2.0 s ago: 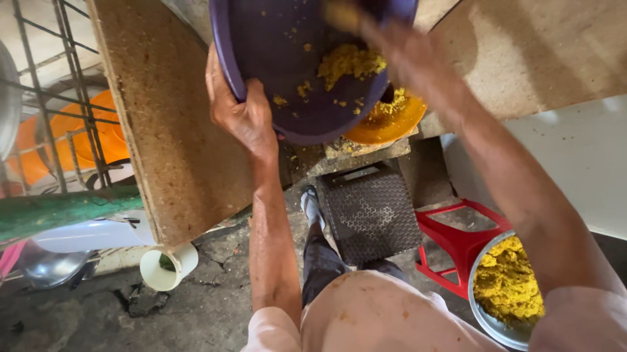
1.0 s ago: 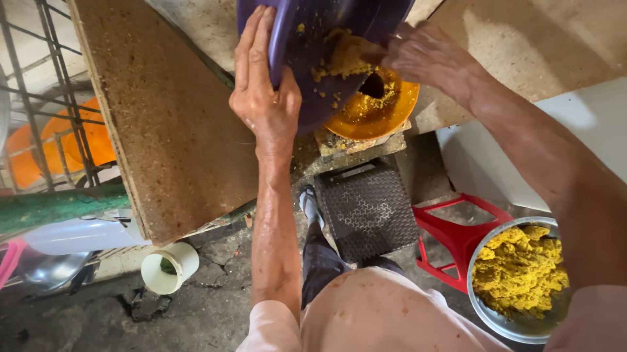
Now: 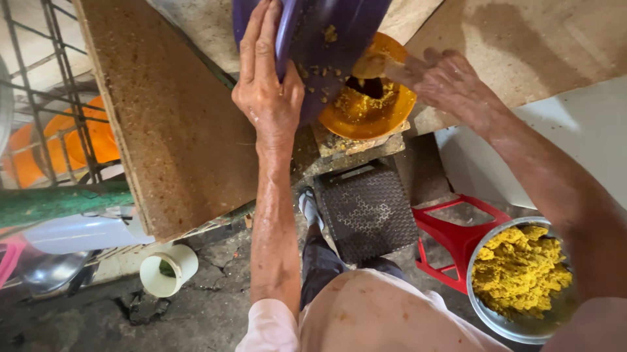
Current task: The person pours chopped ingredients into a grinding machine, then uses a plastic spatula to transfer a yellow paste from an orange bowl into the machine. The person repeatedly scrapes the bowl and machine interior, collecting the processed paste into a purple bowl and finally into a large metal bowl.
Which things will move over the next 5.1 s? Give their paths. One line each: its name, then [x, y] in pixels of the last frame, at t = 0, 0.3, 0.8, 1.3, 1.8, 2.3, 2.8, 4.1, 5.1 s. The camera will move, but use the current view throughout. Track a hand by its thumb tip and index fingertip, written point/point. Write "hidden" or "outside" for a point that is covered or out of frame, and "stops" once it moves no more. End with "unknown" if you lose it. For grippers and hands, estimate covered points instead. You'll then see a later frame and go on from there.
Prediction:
purple plastic bowl: [313, 39] [325, 44] [312, 47] [317, 45] [309, 44] [303, 45] [294, 60] [386, 224] [377, 227]
yellow-stained plastic spatula: [374, 66] [330, 69] [305, 13] [305, 90] [357, 62] [369, 72] [367, 34] [395, 62] [366, 90]
left hand: [277, 54]/[271, 8] [279, 56]/[275, 14] [246, 69]/[228, 25] [247, 66]/[222, 28] [257, 62]/[246, 21] [264, 60]/[254, 22] [250, 78]/[236, 43] [342, 225]/[333, 214] [322, 148]/[328, 153]
right hand: [408, 62]/[379, 61] [368, 77]/[343, 72] [373, 56]/[352, 38] [365, 90]/[342, 76] [406, 68]/[375, 60] [413, 74]/[375, 74] [404, 81]/[381, 54] [430, 103]/[408, 73] [407, 122]/[379, 95]

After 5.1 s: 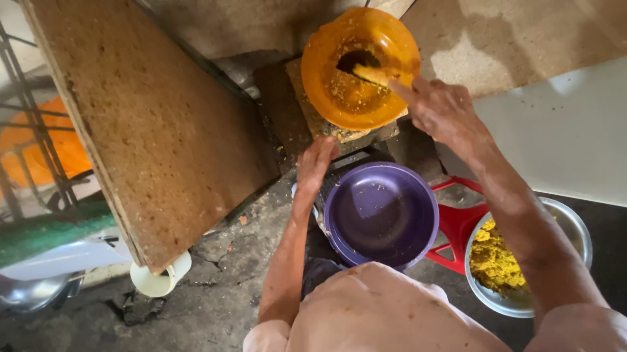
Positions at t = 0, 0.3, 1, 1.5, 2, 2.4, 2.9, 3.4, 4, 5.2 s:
yellow-stained plastic spatula: [374, 75] [364, 61] [346, 63] [349, 85] [356, 85] [381, 61] [363, 100] [386, 71] [384, 68] [471, 71]
left hand: [328, 141]/[333, 145] [338, 119]/[351, 132] [334, 114]/[348, 129] [334, 112]/[347, 123] [334, 110]/[347, 123] [335, 110]/[350, 124] [337, 111]/[351, 125] [342, 117]/[357, 134] [340, 138]/[331, 118] [350, 120]/[365, 106]
right hand: [419, 109]/[389, 80] [410, 91]/[382, 57] [381, 91]/[358, 66] [395, 96]/[370, 85] [403, 119]/[372, 96] [425, 94]/[402, 67] [413, 119]/[385, 95] [419, 99]/[401, 77] [417, 102]/[407, 71] [466, 117]/[483, 82]

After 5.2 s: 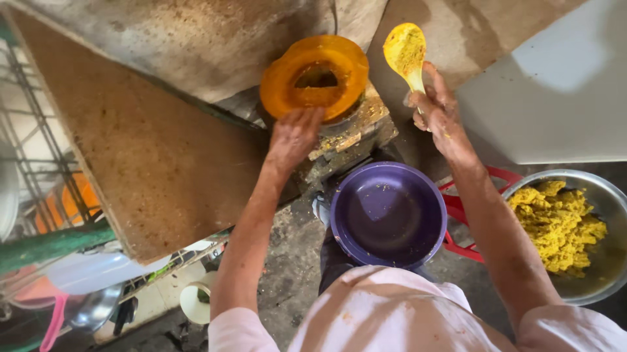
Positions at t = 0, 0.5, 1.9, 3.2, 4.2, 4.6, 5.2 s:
yellow-stained plastic spatula: [407, 55] [563, 142] [593, 240] [587, 222] outside [607, 247] outside
orange lid with a hole: [315, 79] [478, 147] [611, 193] [614, 190] [624, 194] outside [451, 151]
left hand: [310, 121]/[318, 106] [436, 142]/[440, 135] [596, 182]/[594, 179] [593, 189]/[595, 186] [600, 195]/[601, 191] [615, 214]/[600, 213] [400, 158]/[406, 152]
right hand: [413, 96]/[422, 62] [550, 194]/[568, 169] [589, 273]/[601, 248] [565, 261]/[585, 241] [595, 286]/[622, 287] [585, 276]/[611, 267] outside

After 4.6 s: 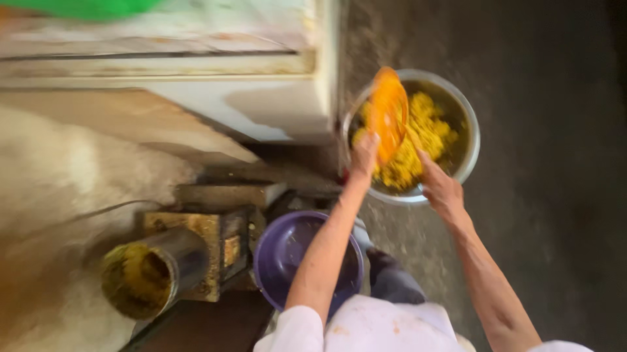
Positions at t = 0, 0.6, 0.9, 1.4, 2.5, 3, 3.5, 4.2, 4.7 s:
yellow-stained plastic spatula: [412, 138] [103, 76] [53, 57] outside [265, 274] [111, 252] [154, 237] [132, 236] [163, 238]
orange lid with a hole: [388, 115] [257, 216] [217, 263] [57, 232] hidden hidden hidden hidden hidden
shallow orange bowl: hidden outside outside hidden [228, 264] [207, 285] [209, 267] [204, 280] [204, 285]
left hand: [379, 127]/[380, 129] [236, 260]/[239, 247] [206, 308]/[207, 293] [51, 304]/[49, 280] [225, 293]/[234, 277] [209, 325]/[208, 312] [205, 307]/[202, 297] [200, 323]/[193, 313] [194, 328]/[192, 315]
right hand: [428, 167]/[429, 146] [189, 101]/[152, 70] outside outside [272, 242]/[236, 252] [137, 233]/[116, 232] [160, 224]/[159, 220] [154, 220]/[141, 220] [176, 233]/[176, 225]

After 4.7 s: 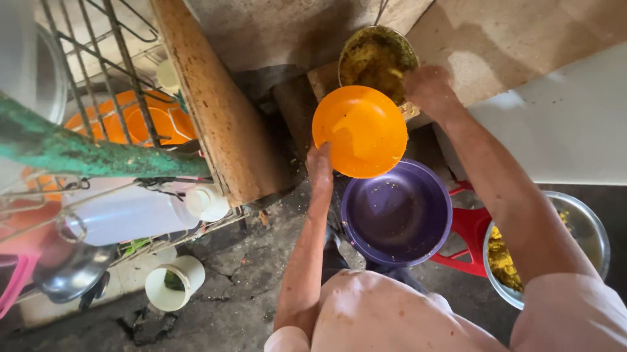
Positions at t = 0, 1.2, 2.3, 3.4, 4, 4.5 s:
yellow-stained plastic spatula: [395, 73] [411, 83] [379, 73] [368, 77] [385, 88] [372, 92]
shallow orange bowl: [360, 131] [376, 119] [365, 135] [328, 133] [313, 130] [317, 135]
left hand: [327, 140]/[327, 131] [344, 135]/[343, 128] [333, 150]/[329, 140] [308, 169]/[304, 160] [304, 163]/[296, 155] [299, 170]/[300, 162]
right hand: [408, 85]/[411, 82] [430, 81]/[423, 75] [407, 74]/[392, 65] [391, 82]/[380, 79] [416, 92]/[396, 81] [398, 87]/[387, 87]

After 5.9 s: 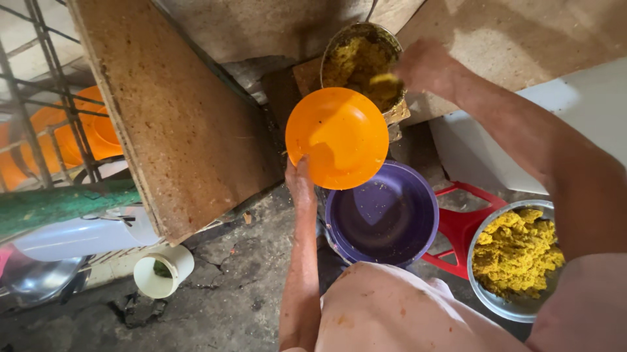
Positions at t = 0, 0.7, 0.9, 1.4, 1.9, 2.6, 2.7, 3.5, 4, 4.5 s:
yellow-stained plastic spatula: [384, 79] [373, 41] [373, 51] [357, 49] [382, 56] [365, 69] [366, 60] [390, 79] [353, 72] [339, 74]
shallow orange bowl: [337, 138] [343, 138] [342, 139] [341, 139] [343, 142] [350, 141] [348, 141] [343, 141] [338, 144] [334, 150]
left hand: [302, 158]/[302, 145] [309, 157]/[306, 143] [308, 158]/[306, 145] [308, 157]/[306, 144] [310, 159]/[305, 145] [316, 157]/[310, 144] [315, 158]/[309, 145] [310, 158]/[306, 144] [306, 162]/[304, 151] [302, 168]/[296, 155]
right hand: [410, 84]/[404, 80] [408, 62]/[392, 45] [395, 65]/[384, 44] [386, 63]/[373, 40] [401, 66]/[397, 59] [388, 81]/[382, 64] [396, 74]/[386, 57] [407, 77]/[410, 71] [372, 83]/[363, 67] [356, 75]/[347, 66]

